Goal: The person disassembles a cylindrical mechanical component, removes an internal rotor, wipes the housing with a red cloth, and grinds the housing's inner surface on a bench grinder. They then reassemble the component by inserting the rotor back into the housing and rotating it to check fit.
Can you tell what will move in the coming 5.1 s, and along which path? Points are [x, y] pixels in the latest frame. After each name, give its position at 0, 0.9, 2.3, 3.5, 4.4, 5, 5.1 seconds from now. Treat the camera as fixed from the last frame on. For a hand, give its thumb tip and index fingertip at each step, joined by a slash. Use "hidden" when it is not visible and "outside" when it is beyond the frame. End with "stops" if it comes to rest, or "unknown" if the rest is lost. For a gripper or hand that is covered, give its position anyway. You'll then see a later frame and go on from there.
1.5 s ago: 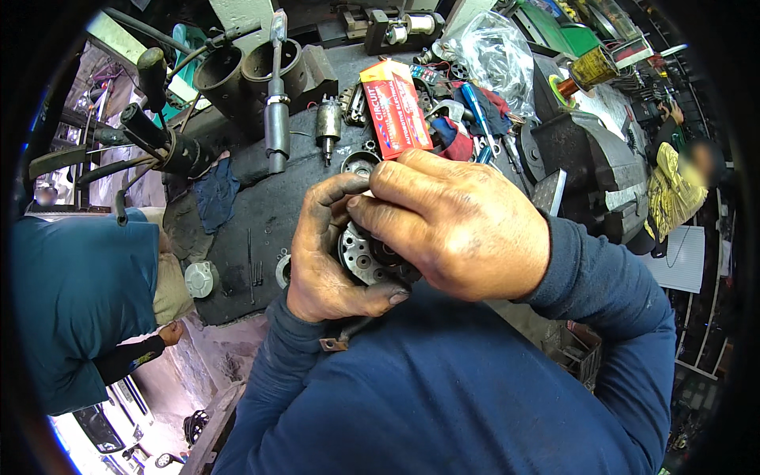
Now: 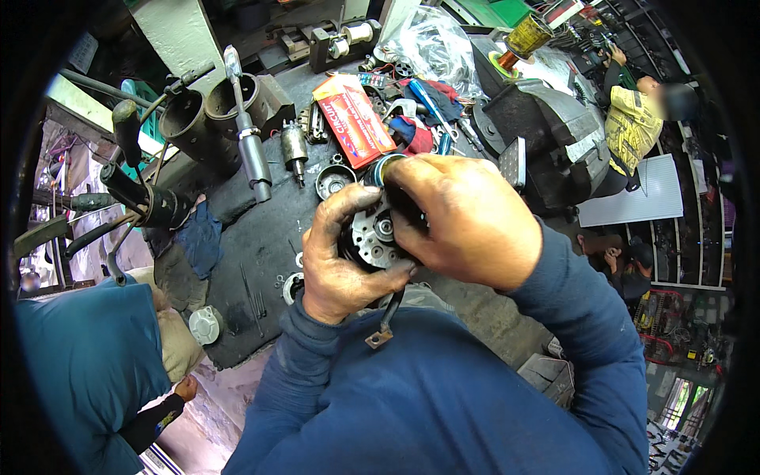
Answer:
black cylindrical motor body with perforated end plate: [378, 237] [366, 240] [362, 240] [354, 250] [374, 244] stops
left hand: [413, 268]/[367, 191] [398, 290]/[325, 207] [405, 272]/[346, 202] [396, 278]/[349, 198] [409, 287]/[339, 208] [412, 287]/[344, 208] [370, 294]/[293, 212]
right hand: [407, 216]/[403, 184] [409, 225]/[380, 203] [388, 228]/[390, 205] [374, 248]/[353, 226] [380, 193]/[336, 204] [382, 189]/[335, 202] [406, 187]/[332, 186]

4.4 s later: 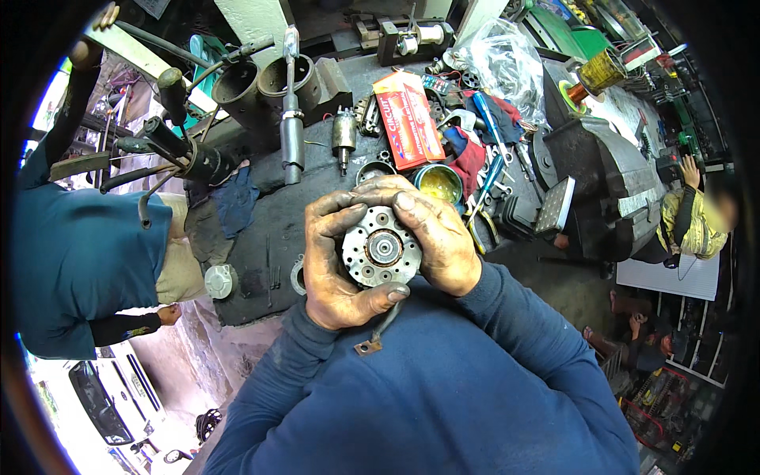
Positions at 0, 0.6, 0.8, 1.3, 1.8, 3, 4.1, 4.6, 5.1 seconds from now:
black cylindrical motor body with perforated end plate: [382, 248] [381, 246] [381, 242] [396, 223] [398, 224] [382, 221] [404, 214] [386, 230] [370, 239]
cast aluminium starter drive housing: [300, 277] [300, 277] [300, 277] [344, 264] [351, 270] [342, 264] [354, 256] [334, 257] [298, 260]
left hand: [407, 299]/[357, 204] [411, 299]/[362, 206] [364, 295]/[315, 197] [349, 295]/[326, 240] [379, 290]/[340, 236] [338, 285]/[316, 214] [345, 271]/[319, 216] [318, 271]/[303, 211] [393, 271]/[328, 204]
right hand: [400, 199]/[358, 199] [403, 196]/[357, 197] [425, 200]/[358, 180] [408, 273]/[378, 181] [411, 272]/[380, 183] [356, 265]/[383, 177] [368, 244]/[421, 180] [369, 272]/[412, 188] [413, 201]/[361, 192]

